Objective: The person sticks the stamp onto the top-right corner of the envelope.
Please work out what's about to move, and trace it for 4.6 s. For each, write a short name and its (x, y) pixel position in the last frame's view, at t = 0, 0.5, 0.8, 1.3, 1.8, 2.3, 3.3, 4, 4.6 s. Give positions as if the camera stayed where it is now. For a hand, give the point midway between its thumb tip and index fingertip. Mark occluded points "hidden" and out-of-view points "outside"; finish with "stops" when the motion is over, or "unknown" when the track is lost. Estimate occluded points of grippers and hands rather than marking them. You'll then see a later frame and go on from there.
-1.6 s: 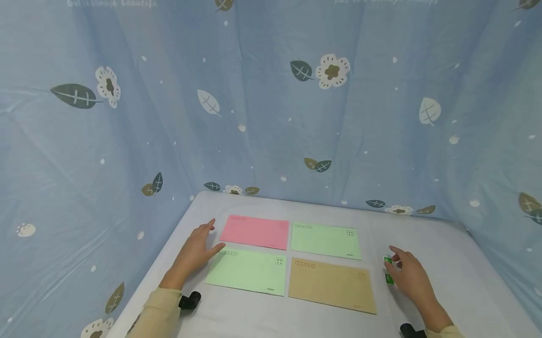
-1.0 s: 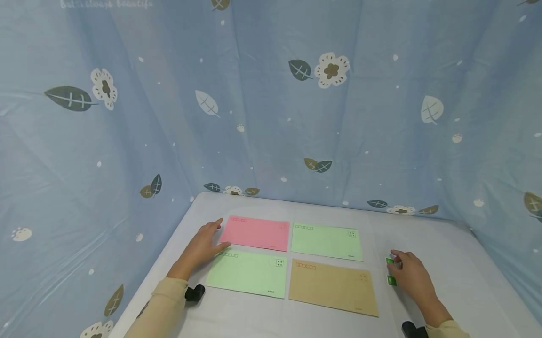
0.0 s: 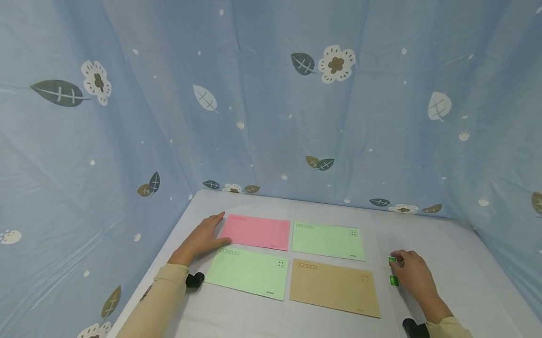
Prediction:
green postage stamp: (393, 260) (393, 260) (393, 259) (392, 259) (383, 254) (365, 247) (350, 244) (341, 241) (332, 238)
right hand: (394, 266) (394, 266) (393, 265) (392, 264) (382, 255) (365, 246) (349, 242) (339, 241) (332, 238)

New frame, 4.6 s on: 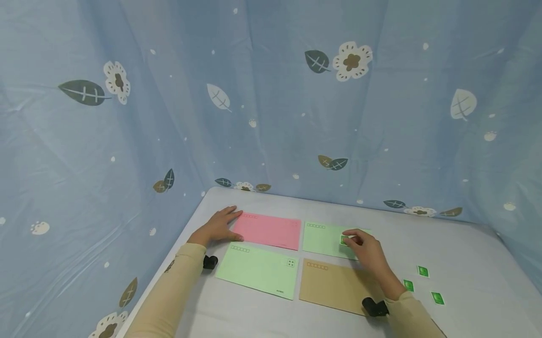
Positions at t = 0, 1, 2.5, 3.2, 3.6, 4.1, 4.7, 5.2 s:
green postage stamp: (344, 239) (333, 235) (311, 227) (305, 227) (299, 225) (294, 222) (290, 222) (288, 222)
right hand: (343, 239) (332, 235) (310, 227) (302, 227) (298, 224) (292, 222) (288, 222) (286, 222)

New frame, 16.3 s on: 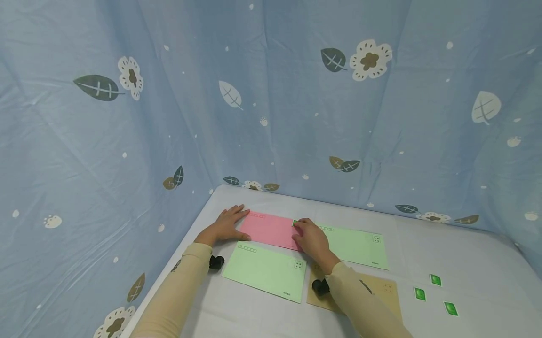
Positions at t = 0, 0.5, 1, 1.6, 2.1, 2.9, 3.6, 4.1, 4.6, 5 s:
right hand: (292, 232) (292, 232) (292, 232) (297, 227) (307, 224) (319, 226) (327, 228) (332, 229) (337, 230) (341, 231)

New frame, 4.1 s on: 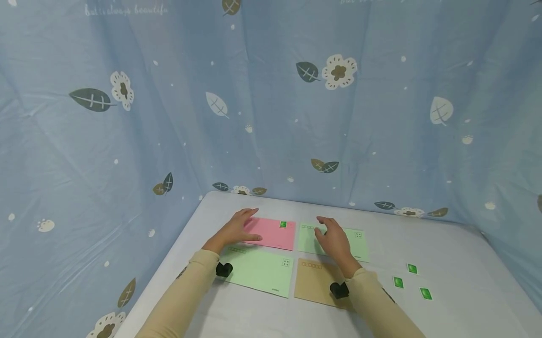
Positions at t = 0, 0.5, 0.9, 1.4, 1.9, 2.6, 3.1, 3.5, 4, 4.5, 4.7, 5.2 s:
left hand: (256, 226) (261, 227) (266, 228) (269, 228) (278, 229) (290, 230) (294, 231) (297, 233) (300, 234) stops
right hand: (315, 226) (319, 227) (324, 227) (328, 228) (336, 229) (344, 231) (351, 233) (358, 234) (369, 237) (380, 241) (385, 244) (397, 251)

